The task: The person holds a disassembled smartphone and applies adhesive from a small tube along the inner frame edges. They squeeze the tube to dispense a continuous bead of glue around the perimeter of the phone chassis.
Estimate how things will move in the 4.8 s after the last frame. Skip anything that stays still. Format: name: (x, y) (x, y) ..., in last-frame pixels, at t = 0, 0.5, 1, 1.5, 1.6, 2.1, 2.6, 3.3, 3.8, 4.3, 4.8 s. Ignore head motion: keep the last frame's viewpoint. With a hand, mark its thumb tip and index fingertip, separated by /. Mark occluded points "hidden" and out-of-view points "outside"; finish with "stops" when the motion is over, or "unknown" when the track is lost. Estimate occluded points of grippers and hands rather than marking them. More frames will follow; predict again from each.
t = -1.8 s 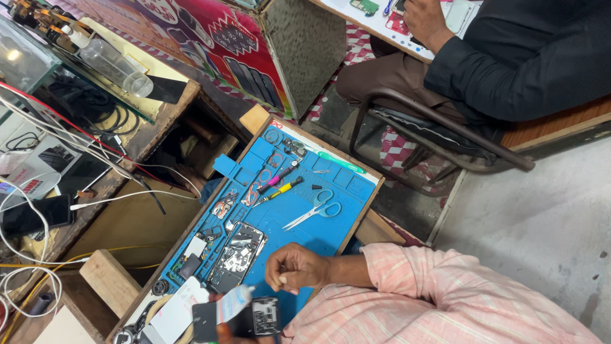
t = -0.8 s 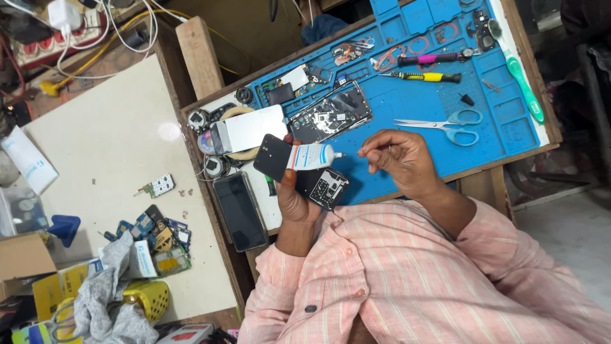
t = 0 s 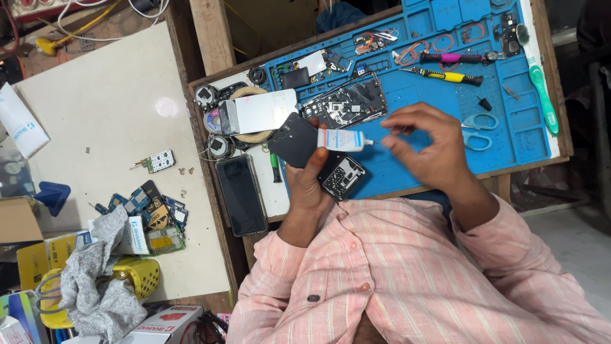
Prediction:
white glue tube: (342, 140) (403, 107) (436, 99) (413, 147) (407, 155) (398, 172) (390, 175) (400, 160) (436, 140) (409, 141) (388, 156)
black phone chassis: (316, 157) (328, 149) (330, 154) (352, 169) (355, 172) (353, 171) (348, 169) (353, 170) (345, 172) (352, 160) (354, 153)
left hand: (324, 150)/(313, 122) (350, 151)/(332, 118) (339, 145)/(334, 121) (355, 155)/(318, 123) (361, 158)/(336, 132) (363, 162)/(360, 156) (360, 162)/(358, 156) (360, 167)/(360, 162) (349, 163)/(348, 161) (345, 159)/(346, 150) (344, 152)/(346, 146)
right hand: (380, 144)/(384, 124) (399, 114)/(401, 105) (439, 97)/(434, 94) (402, 151)/(398, 128) (396, 160)/(392, 139) (382, 173)/(386, 155) (378, 175)/(380, 159) (394, 162)/(382, 152) (443, 134)/(421, 130) (411, 139)/(408, 135) (393, 154)/(390, 152)

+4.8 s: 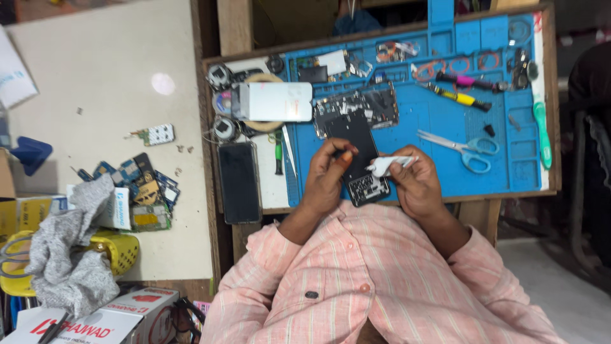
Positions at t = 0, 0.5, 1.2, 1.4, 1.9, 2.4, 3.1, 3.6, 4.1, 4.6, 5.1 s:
white glue tube: (390, 165) (401, 151) (417, 146) (418, 147) (419, 147) (415, 148) (414, 147) (399, 144) (450, 138) (448, 140) (462, 123)
black phone chassis: (357, 158) (379, 157) (392, 154) (394, 153) (394, 154) (390, 154) (387, 154) (370, 153) (367, 157) stops
left hand: (349, 156)/(351, 149) (363, 159)/(366, 155) (181, 151)/(195, 154) (136, 161)/(148, 162) (125, 166)/(134, 164) (151, 141)/(156, 148) (340, 151)/(349, 108) (323, 119)/(382, 109) (315, 125)/(379, 122) (311, 126)/(379, 120) (316, 125)/(375, 119)
right hand: (395, 164)/(392, 162) (407, 148)/(402, 149) (423, 144)/(418, 142) (425, 143)/(420, 141) (424, 143)/(420, 141) (420, 146)/(417, 143) (419, 145)/(416, 145) (405, 143)/(403, 143) (460, 140)/(457, 141) (484, 139)/(449, 135) (476, 128)/(453, 134)

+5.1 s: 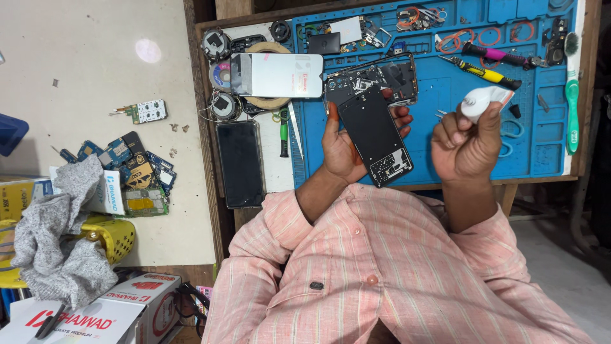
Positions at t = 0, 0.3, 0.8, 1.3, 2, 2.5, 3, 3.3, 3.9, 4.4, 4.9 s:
white glue tube: (485, 101) (470, 113) (396, 129) (388, 123) (384, 123) (383, 124) (381, 125) (381, 126) stops
right hand: (500, 107)/(474, 113) (502, 108)/(463, 124) (389, 128)/(386, 124) (380, 121)/(388, 114) (376, 122)/(385, 120) (375, 123)/(382, 118) (373, 124)/(380, 119) (373, 124)/(379, 119) stops

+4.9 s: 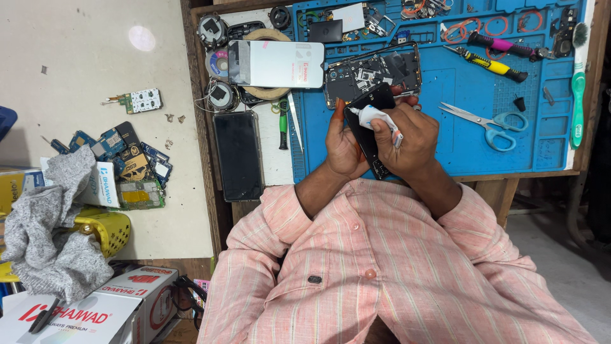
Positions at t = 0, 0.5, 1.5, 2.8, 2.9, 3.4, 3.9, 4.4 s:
white glue tube: (379, 121) (378, 122) (377, 125) (379, 127) (379, 127) (380, 130) stops
right hand: (370, 119)/(378, 114) (369, 120)/(377, 117) (369, 122)/(376, 116) (370, 125)/(379, 122) (370, 125)/(379, 122) (370, 128)/(378, 124) (372, 130)/(381, 128) (372, 132)/(381, 128)

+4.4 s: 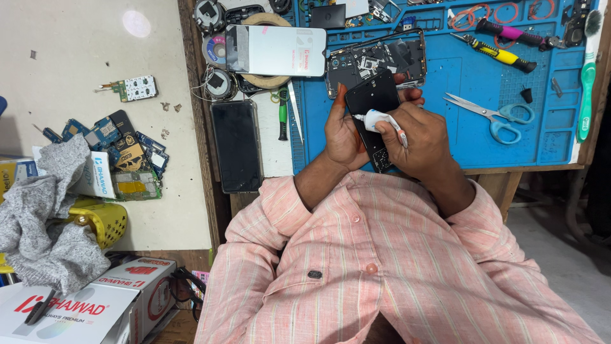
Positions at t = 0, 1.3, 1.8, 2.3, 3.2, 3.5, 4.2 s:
white glue tube: (385, 124) (453, 128) (431, 132) (426, 118) (423, 118) (421, 119) (414, 121)
black phone chassis: (379, 121) (382, 143) (394, 135) (390, 134) stops
left hand: (336, 85)/(400, 83) (359, 96)/(409, 98) (380, 102)/(413, 109) (374, 99)/(410, 107) (375, 100)/(409, 107) (375, 100)/(410, 108) (372, 101)/(397, 112)
right hand: (375, 122)/(383, 119) (453, 129)/(431, 125) (423, 126)/(428, 128) (420, 111)/(427, 119) (416, 111)/(425, 116) (413, 113)/(424, 117) (406, 115)/(419, 121)

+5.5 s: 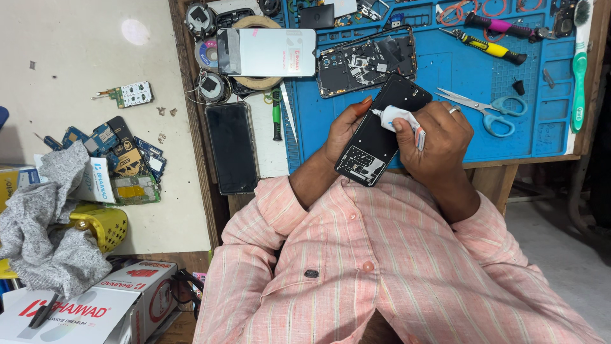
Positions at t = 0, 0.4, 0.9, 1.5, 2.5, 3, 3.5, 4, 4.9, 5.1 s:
white glue tube: (402, 122) (400, 124) (399, 125) (396, 128) (393, 134) (392, 133) (388, 138) (387, 139) (382, 145) (382, 145)
right hand: (391, 118)/(408, 122) (390, 121)/(407, 124) (390, 122)/(407, 124) (386, 125)/(404, 128) (383, 131)/(400, 133) (381, 130)/(399, 133) (380, 135)/(396, 138) (379, 136)/(395, 139) (373, 142)/(389, 144) (372, 143)/(387, 144)

